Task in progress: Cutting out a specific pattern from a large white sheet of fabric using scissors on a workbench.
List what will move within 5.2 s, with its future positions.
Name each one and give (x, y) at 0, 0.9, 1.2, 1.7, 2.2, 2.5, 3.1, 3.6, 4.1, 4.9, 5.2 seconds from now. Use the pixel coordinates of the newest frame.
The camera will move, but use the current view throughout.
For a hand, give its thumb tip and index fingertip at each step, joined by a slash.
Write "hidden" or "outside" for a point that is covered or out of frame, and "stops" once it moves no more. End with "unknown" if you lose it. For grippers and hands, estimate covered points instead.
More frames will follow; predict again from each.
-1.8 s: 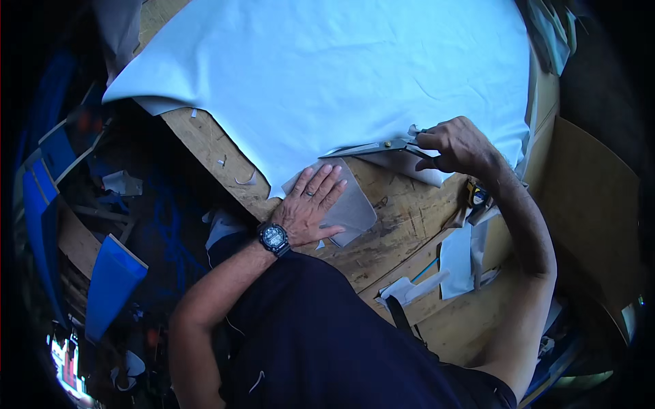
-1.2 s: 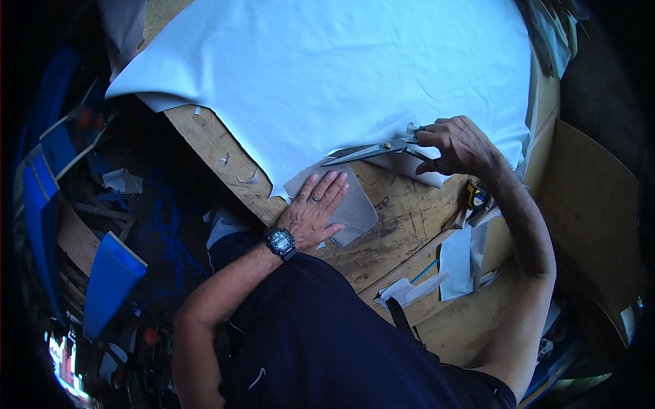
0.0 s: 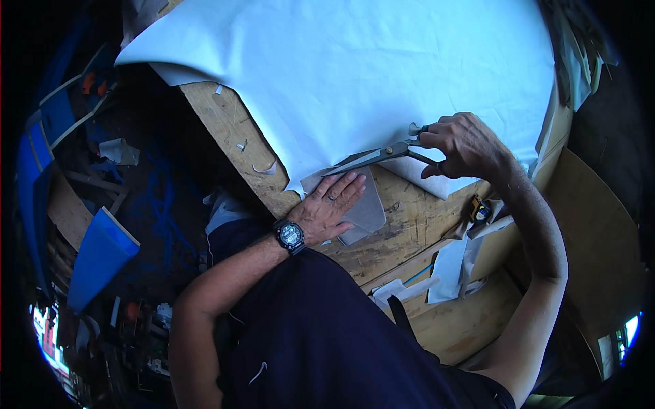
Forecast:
large metal scissors: (390, 151) (362, 160) (356, 162) (323, 224) (335, 245) (323, 224) (319, 232) (315, 231) (377, 233) (384, 258) (384, 258)
grey rounded fabric piece: (361, 208) (361, 208) (361, 208) (361, 208) (361, 208) (361, 208) (361, 208) (361, 208) (358, 216) (367, 296) (387, 291)
small fabric offcut strip: hidden hidden hidden hidden (293, 179) (290, 184) (285, 189) (281, 190) hidden hidden hidden
right hand: (425, 168)/(429, 144) (403, 176)/(401, 147) (398, 179)/(400, 154) (357, 257)/(372, 233) (335, 278)/(343, 270) (322, 259)/(325, 246) (315, 262)/(316, 249) (308, 255)/(308, 241) (345, 254)/(362, 251) (370, 293)/(372, 284) (389, 291)/(391, 289)

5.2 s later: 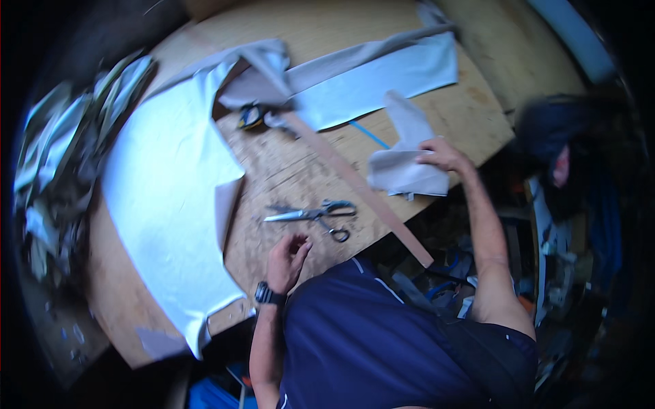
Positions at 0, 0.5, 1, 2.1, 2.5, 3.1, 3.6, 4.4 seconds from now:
large white fabric sheet: (169, 199) (169, 216) (176, 238) (184, 213) stops
grey rounded fabric piece: (408, 120) (421, 117) (256, 229) (217, 276) (205, 330) (246, 279) (250, 282) (217, 279)
left hand: (310, 244)/(305, 239) (256, 227)/(227, 218) (190, 310)/(180, 310) (206, 338)/(204, 337) (209, 315)/(188, 290) (221, 296)/(234, 301) (241, 270)/(231, 262) (204, 294)/(198, 287)
right hand: (417, 162)/(421, 155) (423, 108)/(428, 102) (254, 209)/(243, 189) (236, 264)/(240, 256) (210, 317)/(211, 311) (231, 290)/(233, 290) (284, 290)/(289, 285) (247, 275)/(249, 257)

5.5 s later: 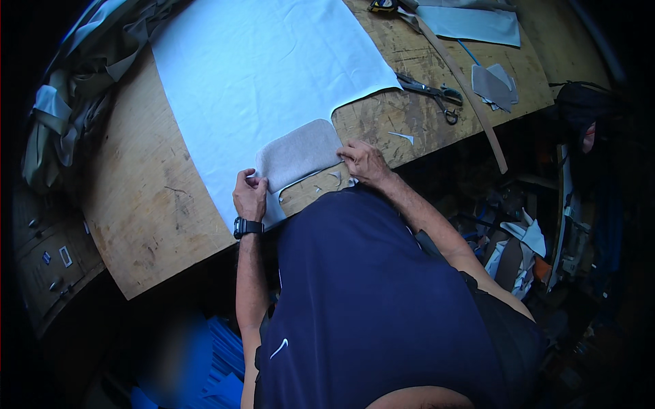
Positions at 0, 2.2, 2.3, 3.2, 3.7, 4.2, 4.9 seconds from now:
large metal scissors: (431, 92) (431, 92) (431, 92) (431, 94) (436, 99) (398, 138) (379, 141)
left hand: (263, 178)/(253, 171) (266, 170)/(266, 164) (271, 174)/(270, 169) (311, 155)/(298, 147) (301, 150)/(297, 142) (315, 160)/(297, 153) (316, 160)/(298, 152)
right hand: (343, 158)/(340, 153) (338, 166)/(335, 159) (338, 166)/(335, 159) (453, 115)/(449, 101) (456, 121)/(465, 116) (425, 143)/(430, 136) (408, 145)/(414, 131)

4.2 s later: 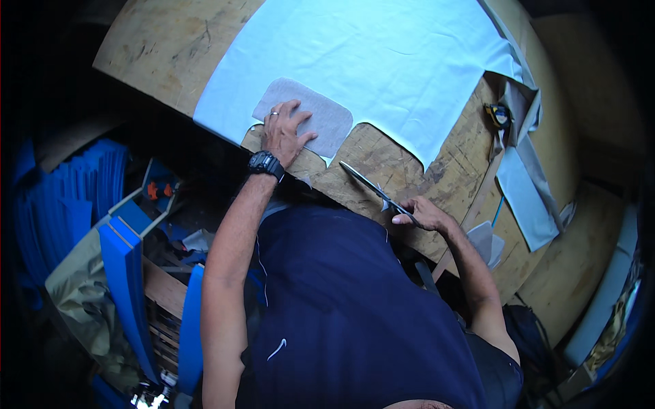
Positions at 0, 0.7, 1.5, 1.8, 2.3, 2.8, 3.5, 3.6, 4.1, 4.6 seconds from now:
large metal scissors: (381, 194) (366, 179) (368, 193) (363, 190) (336, 208) (334, 173) (334, 169) (335, 169) (346, 168) (355, 173)
left hand: (312, 135)/(308, 115) (312, 136)/(309, 115) (312, 126)/(314, 112) (325, 127)/(335, 120) (327, 138)/(337, 121) (323, 132)/(338, 118) stops
right hand: (392, 222)/(401, 221) (380, 208)/(396, 205) (373, 231)/(390, 228) (350, 220)/(352, 233) (321, 236)/(321, 250) (311, 192)/(310, 207) (308, 188)/(308, 206) (309, 189)/(309, 208) (324, 192)/(328, 212) (338, 198)/(345, 212)

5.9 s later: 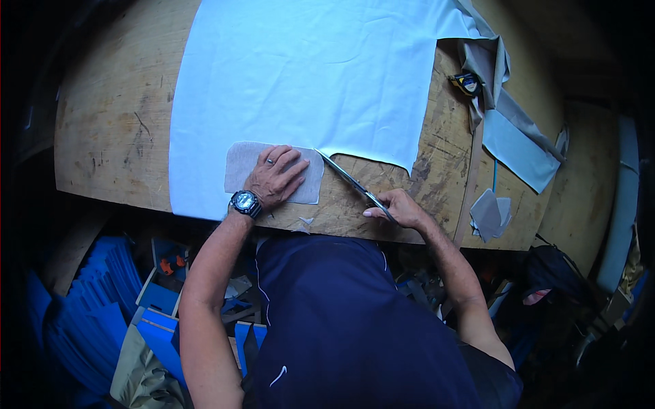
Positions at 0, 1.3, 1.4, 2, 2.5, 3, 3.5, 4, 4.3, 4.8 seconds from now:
large metal scissors: (357, 185) (342, 157) (343, 156) (341, 154) (333, 154) (322, 153) (308, 151) (304, 147) (306, 142) (300, 137)
left hand: (300, 178)/(307, 160) (303, 183)/(308, 166) (302, 183)/(307, 166) (286, 178)/(257, 150) (290, 179)/(258, 151) (293, 179)/(256, 152) (295, 178)/(256, 153) (296, 177)/(257, 153) stops
right hand: (364, 214)/(379, 216) (363, 185)/(384, 172) (363, 185)/(383, 172) (364, 183)/(385, 170) (355, 184)/(377, 169) (341, 182)/(365, 165) (327, 178)/(352, 160) (322, 174)/(348, 157) (326, 170)/(351, 151) (324, 162)/(347, 140)

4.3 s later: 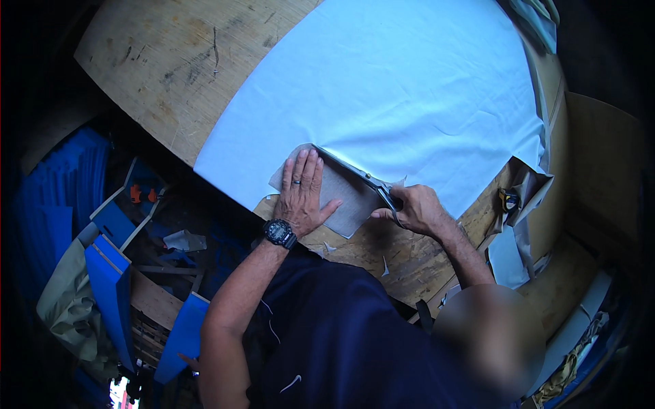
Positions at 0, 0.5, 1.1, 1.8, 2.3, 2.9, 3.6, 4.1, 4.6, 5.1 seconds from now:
large metal scissors: (366, 177) (365, 169) (367, 166) (373, 151) (374, 149) (370, 133) (368, 124) (357, 121) (350, 124) (337, 134)
left hand: (337, 202)/(318, 159) (339, 202)/(320, 159) (341, 203)/(322, 161) (343, 204)/(323, 161) (345, 205)/(326, 162) (347, 205)/(327, 163) (349, 204)/(329, 162) (349, 204)/(331, 164) stops
right hand: (374, 216)/(399, 207) (377, 208)/(403, 197) (379, 206)/(407, 191) (395, 183)/(414, 164) (398, 181)/(414, 160) (402, 152)/(412, 130) (402, 132)/(406, 113) (393, 121)/(394, 101) (388, 122)/(382, 99) (376, 134)/(368, 108)

